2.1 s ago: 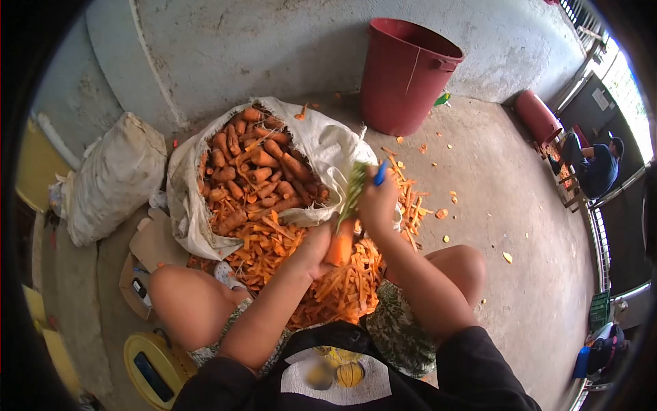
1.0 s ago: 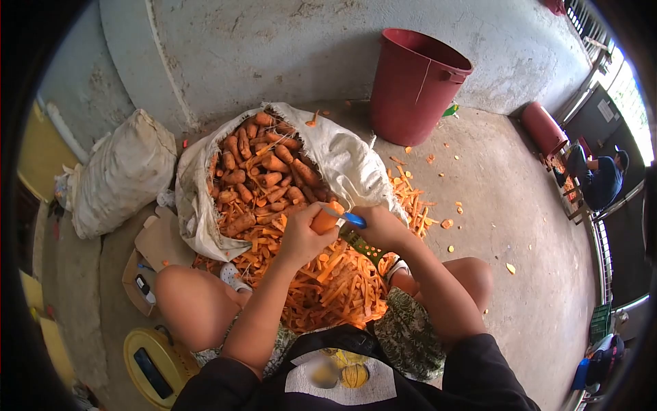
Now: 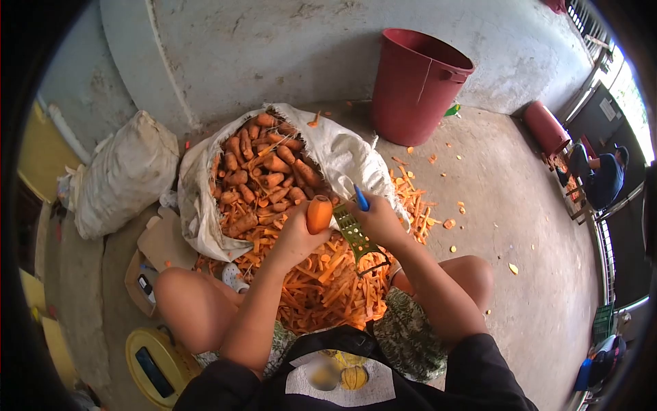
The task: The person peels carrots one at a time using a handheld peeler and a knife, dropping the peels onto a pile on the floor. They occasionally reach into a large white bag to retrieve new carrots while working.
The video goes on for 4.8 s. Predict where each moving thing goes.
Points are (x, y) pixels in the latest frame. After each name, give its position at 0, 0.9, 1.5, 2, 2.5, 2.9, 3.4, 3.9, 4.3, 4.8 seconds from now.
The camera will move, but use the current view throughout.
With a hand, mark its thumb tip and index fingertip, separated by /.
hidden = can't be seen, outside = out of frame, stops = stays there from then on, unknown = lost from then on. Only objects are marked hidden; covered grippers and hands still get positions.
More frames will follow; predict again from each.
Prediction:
green handheld peeler: (355, 236) (388, 209) (349, 256) (461, 89) (400, 189) (400, 192) (406, 188) (408, 191) (397, 182) (379, 173)
blue-handled knife: (358, 192) (394, 179) (351, 208) (488, 64) (417, 147) (399, 168) (402, 173) (404, 175) (401, 157) (413, 138)
short peeled carrot: (319, 215) (322, 239) (321, 242) (430, 59) hidden hidden hidden hidden hidden hidden
thick tapered carrot: (298, 194) (298, 194) (298, 194) (298, 194) (298, 194) (298, 194) (298, 195) (299, 195) (311, 164) (339, 205)
left hand: (330, 229)/(322, 211) (334, 256)/(333, 232) (332, 249)/(325, 225) (298, 228)/(283, 235) (296, 226)/(287, 233) (298, 207)/(294, 208) (300, 194)/(302, 191) (298, 196)/(293, 190) (304, 158)/(320, 167) (331, 177)/(352, 186)
right hand: (348, 207)/(352, 212) (387, 188)/(393, 194) (337, 229)/(333, 237) (466, 65)/(457, 66) (397, 162)/(393, 165) (398, 174)/(400, 170) (405, 180)/(403, 174) (408, 183)/(406, 179) (393, 163)/(398, 167) (387, 144)/(383, 155)

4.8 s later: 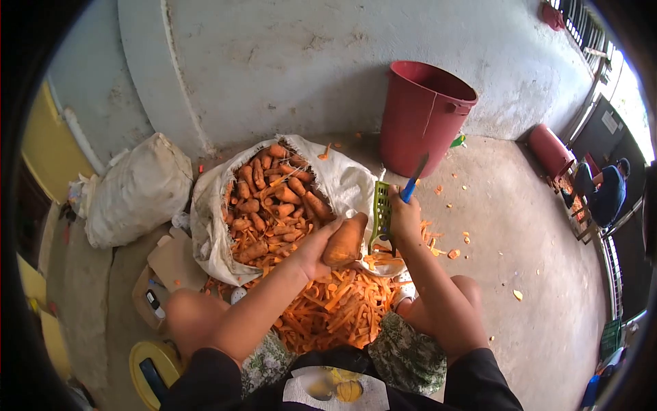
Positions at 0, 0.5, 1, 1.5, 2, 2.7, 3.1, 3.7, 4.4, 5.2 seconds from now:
green handheld peeler: (382, 213) (341, 241) (384, 217) (375, 221) (350, 236) (388, 215) (338, 244) (341, 241) (364, 228) (385, 214)
blue-handled knife: (414, 180) (375, 214) (413, 204) (399, 202) (374, 212) (415, 200) (359, 225) (362, 222) (398, 203) (412, 201)
thick tapered carrot: (345, 241) (327, 276) (340, 278) (342, 278) (338, 286) (347, 283) (337, 289) (338, 290) (326, 271) (339, 287)
left hand: (339, 216)/(358, 224) (323, 248)/(343, 253) (331, 254)/(353, 262) (336, 255)/(352, 264) (331, 253)/(348, 264) (343, 258)/(357, 271) (337, 253)/(348, 262) (336, 254)/(350, 265) (323, 246)/(334, 251) (339, 261)/(354, 277)
right hand: (390, 186)/(387, 196) (356, 216)/(351, 228) (397, 202)/(391, 212) (388, 202)/(384, 214) (362, 215)/(363, 223) (400, 201)/(396, 206) (351, 222)/(352, 233) (355, 220)/(355, 228) (375, 207)/(369, 215) (395, 202)/(393, 210)

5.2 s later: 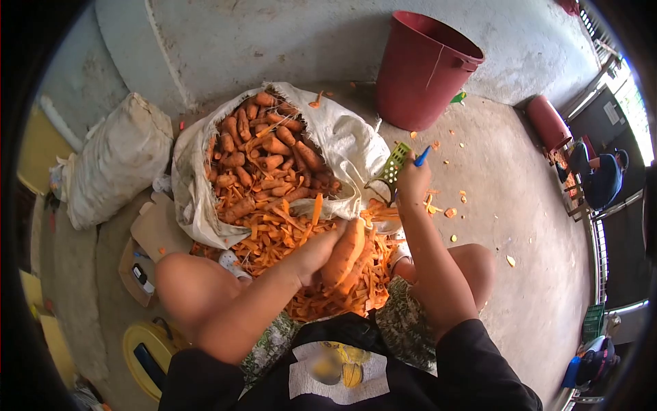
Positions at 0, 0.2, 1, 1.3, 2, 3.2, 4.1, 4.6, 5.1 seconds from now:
green handheld peeler: (393, 166) (361, 187) (339, 209) (388, 169) (347, 200) (396, 167) (380, 180) (354, 196) (364, 185)
blue-handled knife: (425, 153) (403, 159) (369, 182) (428, 148) (385, 175) (424, 157) (419, 155) (389, 166) (391, 167)
thick tapered carrot: (344, 253) (335, 244) (338, 249) (336, 246) (330, 249) (342, 251) (326, 238) (328, 239) (340, 246)
left hand: (344, 221)/(362, 240) (329, 209)/(348, 221) (331, 214)/(350, 226) (337, 211)/(356, 224) (327, 209)/(347, 218) (333, 221)/(347, 232) (333, 221)/(340, 223) (320, 211)/(341, 219) (334, 222)/(353, 231)
right hand: (406, 154)/(403, 162) (378, 161)/(372, 173) (355, 179)/(356, 189) (406, 149)/(399, 160) (365, 174)/(361, 185) (409, 158)/(405, 166) (397, 157)/(393, 172) (368, 171)/(364, 182) (381, 166)/(374, 176)

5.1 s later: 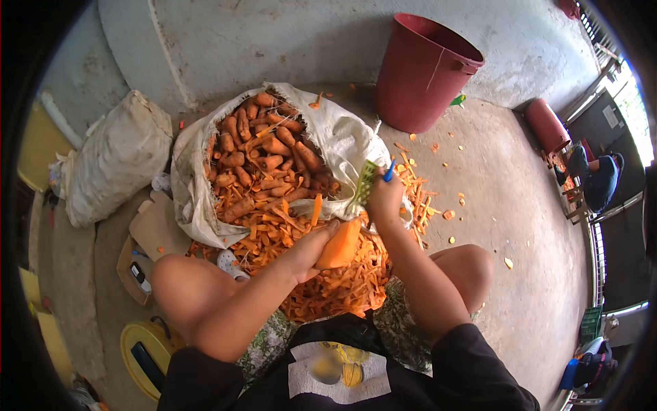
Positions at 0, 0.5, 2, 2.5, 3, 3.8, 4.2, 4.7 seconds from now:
green handheld peeler: (363, 186) (334, 208) (373, 191) (357, 242) (336, 244) (345, 246) (352, 239) (361, 222)
blue-handled knife: (391, 169) (366, 181) (389, 161) (338, 207) (345, 190) (320, 215) (336, 204) (353, 189)
thick tapered carrot: (340, 246) (332, 244) (329, 240) (317, 221) (325, 210) (311, 202) (315, 207) (314, 207)
left hand: (334, 222)/(352, 231) (320, 206)/(341, 214) (340, 220)/(340, 216) (331, 234)/(323, 215) (331, 219)/(328, 196) (314, 223)/(304, 197) (314, 223)/(299, 206) (317, 227)/(307, 202)
right hand: (380, 167)/(374, 177) (348, 179)/(349, 188) (379, 164)/(377, 169) (347, 218)/(346, 215) (327, 210)/(320, 210) (340, 224)/(343, 218) (347, 217)/(353, 211) (360, 201)/(363, 204)

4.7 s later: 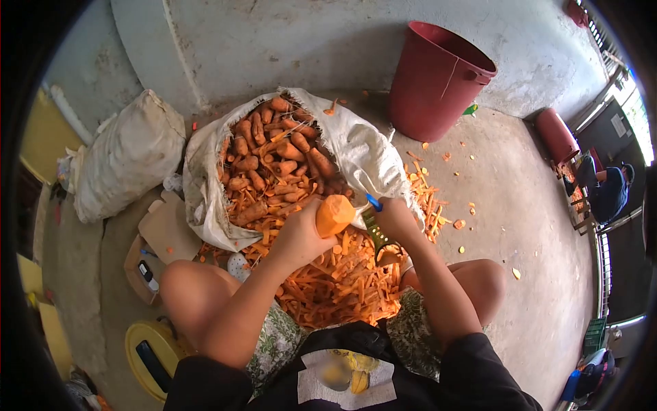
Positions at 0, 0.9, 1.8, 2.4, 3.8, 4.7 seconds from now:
green handheld peeler: (377, 231) (362, 248) (362, 254) (367, 253) (482, 81) (435, 223)
blue-handled knife: (370, 198) (345, 214) (348, 212) (354, 218) (471, 71) (421, 202)
thick tapered carrot: (334, 216) (330, 218) (316, 216) (323, 221) (466, 73) hidden
left hand: (336, 235)/(327, 210) (325, 238)/(317, 215) (334, 233)/(329, 206) (337, 245)/(336, 215) (299, 235)/(287, 226) (286, 197)/(289, 199)
right hand: (377, 210)/(379, 213) (361, 223)/(363, 222) (356, 227)/(361, 227) (367, 227)/(367, 225) (473, 83)/(481, 77) (431, 209)/(433, 209)

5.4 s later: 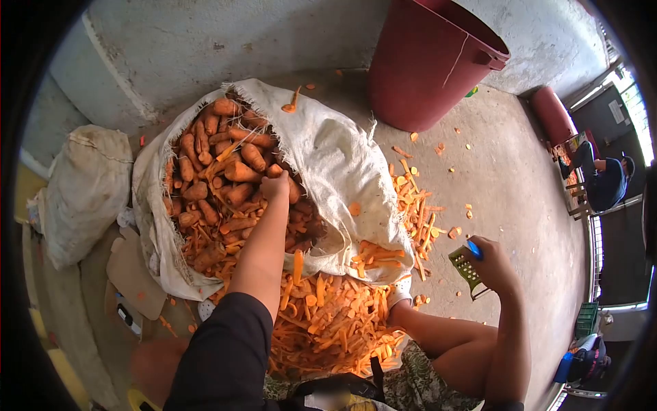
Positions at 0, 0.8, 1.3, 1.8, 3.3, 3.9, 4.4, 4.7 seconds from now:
green handheld peeler: (467, 270) (418, 321) outside (355, 329) (410, 254) (400, 265) (389, 276) (316, 369)
blue-handled knife: (469, 244) (415, 281) (291, 398) (346, 281) (454, 235) (443, 249) (436, 255) (370, 345)
long large carrot: (287, 187) (263, 315) outside (248, 389) outside (323, 406) (333, 408) (302, 395)
left hand: (286, 172)/(269, 180) (247, 251)/(296, 264) (231, 394)/(280, 403) (232, 337)/(273, 343) (333, 371)/(349, 382) (325, 365)/(344, 373) (333, 369)/(347, 378) (305, 347)/(330, 353)
right hand: (463, 253)/(466, 249) (422, 299)/(427, 289) outside/(335, 395) (349, 306)/(357, 298) (432, 236)/(419, 240) (420, 246)/(405, 257) (413, 258)/(397, 263) (348, 340)/(341, 345)

